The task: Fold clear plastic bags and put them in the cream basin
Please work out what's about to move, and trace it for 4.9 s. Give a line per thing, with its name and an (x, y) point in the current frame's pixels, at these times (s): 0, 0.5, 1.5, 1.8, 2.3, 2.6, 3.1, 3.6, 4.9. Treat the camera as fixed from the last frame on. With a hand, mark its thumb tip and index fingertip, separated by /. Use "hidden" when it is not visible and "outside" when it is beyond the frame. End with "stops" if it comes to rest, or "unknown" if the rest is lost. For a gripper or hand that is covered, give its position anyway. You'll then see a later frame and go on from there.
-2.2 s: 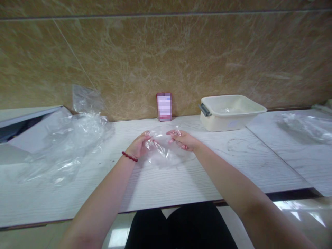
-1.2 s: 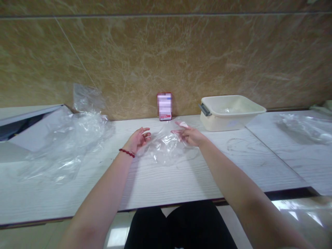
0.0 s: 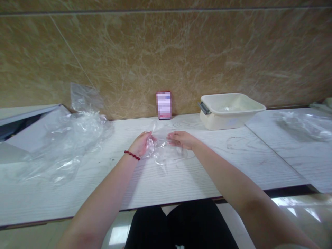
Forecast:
clear plastic bag: (165, 147) (164, 147) (164, 123) (168, 143) (170, 149) stops
left hand: (152, 133)/(151, 135) (151, 137)/(147, 125) (148, 141)/(154, 136) (152, 167)/(160, 165) (166, 150)/(167, 141) (173, 151)/(168, 139) (158, 136)/(154, 130) (166, 137)/(164, 129) (144, 141)/(142, 142)
right hand: (170, 137)/(169, 136) (175, 133)/(172, 128) (186, 134)/(175, 130) (185, 160)/(175, 154) (177, 143)/(173, 137) (169, 138)/(166, 132) (169, 132)/(170, 124) (168, 142)/(170, 132) (160, 143)/(157, 143)

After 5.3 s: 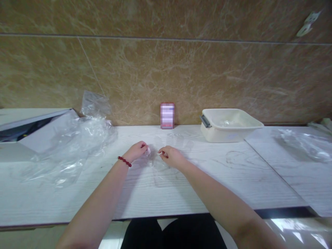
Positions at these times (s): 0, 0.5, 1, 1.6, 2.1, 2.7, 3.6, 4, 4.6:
clear plastic bag: (169, 159) (168, 161) (169, 162) (170, 162) (171, 162) (171, 162) (174, 159) stops
left hand: (148, 146)/(147, 150) (155, 144)/(155, 146) (156, 159)/(158, 153) unknown
right hand: (162, 155)/(159, 154) (161, 157)/(157, 149) (167, 159)/(164, 160) (171, 157)/(166, 158) (174, 158)/(169, 160) (167, 163)/(164, 156) (196, 140)/(196, 140) unknown

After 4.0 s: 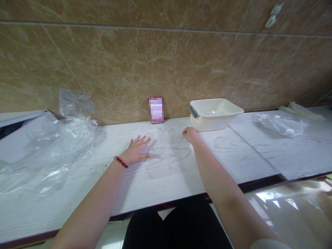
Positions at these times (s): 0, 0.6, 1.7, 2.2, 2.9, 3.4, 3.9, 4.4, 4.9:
left hand: (151, 155)/(150, 139) (165, 136)/(166, 132) (166, 141)/(168, 141) (165, 142)/(170, 140) (165, 143)/(172, 142) (163, 143)/(171, 141) (178, 150)/(178, 145) (179, 152)/(177, 145) (178, 152)/(172, 145)

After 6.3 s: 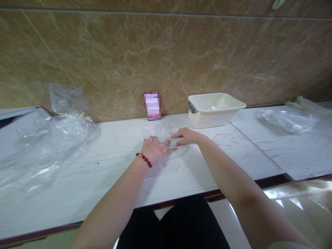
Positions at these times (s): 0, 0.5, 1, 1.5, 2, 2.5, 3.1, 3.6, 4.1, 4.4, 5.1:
clear plastic bag: (166, 147) (164, 148) (161, 146) (160, 151) (160, 160) (158, 170) (160, 181) (155, 169) (156, 161) (156, 159) (156, 157)
left hand: (170, 148)/(167, 141) (146, 137)/(149, 133) (147, 150)/(148, 151) (140, 177)/(143, 177) (139, 180)/(145, 174) (139, 205)/(144, 193) (139, 200)/(151, 188) (139, 163)/(140, 161) (143, 151)/(141, 155) (143, 150)/(142, 150) (143, 148)/(142, 151)
right hand: (175, 146)/(171, 137) (176, 136)/(174, 133) (182, 143)/(179, 144) (182, 170)/(179, 171) (183, 185)/(177, 165) (175, 174)/(166, 169) (180, 189)/(168, 182) (172, 163)/(169, 162) (169, 152)/(169, 151) (168, 148)/(168, 146) (166, 146)/(168, 142)

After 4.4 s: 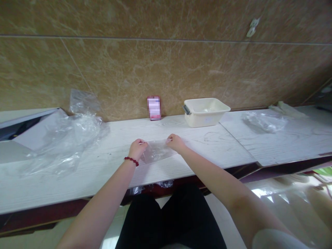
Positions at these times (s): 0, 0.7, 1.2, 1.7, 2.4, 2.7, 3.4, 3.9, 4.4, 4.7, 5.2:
left hand: (147, 144)/(146, 144) (147, 143)/(146, 145) (146, 142)/(144, 143) (143, 149)/(140, 146) (149, 151)/(146, 145) (158, 156)/(155, 146) (146, 155)/(142, 150) (146, 156)/(142, 154) (145, 151)/(143, 150) (144, 155)/(141, 153) (145, 153)/(143, 153)
right hand: (167, 142)/(167, 141) (166, 141)/(167, 138) (168, 139)/(168, 139) (168, 140)/(167, 137) (166, 142)/(165, 138) (166, 142)/(165, 138) (159, 150)/(158, 144) (157, 153)/(155, 145) (156, 153)/(155, 145) unknown

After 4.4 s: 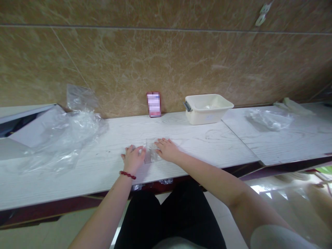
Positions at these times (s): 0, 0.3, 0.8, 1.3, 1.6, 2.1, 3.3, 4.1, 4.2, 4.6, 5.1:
clear plastic bag: (154, 150) (153, 151) (154, 150) (158, 150) (159, 148) (162, 148) (163, 147) (164, 146) (164, 146) (159, 146) (159, 147)
left hand: (144, 149)/(142, 148) (144, 153)/(141, 151) (144, 151)/(142, 151) (158, 148)/(157, 141) (160, 153)/(156, 143) unknown

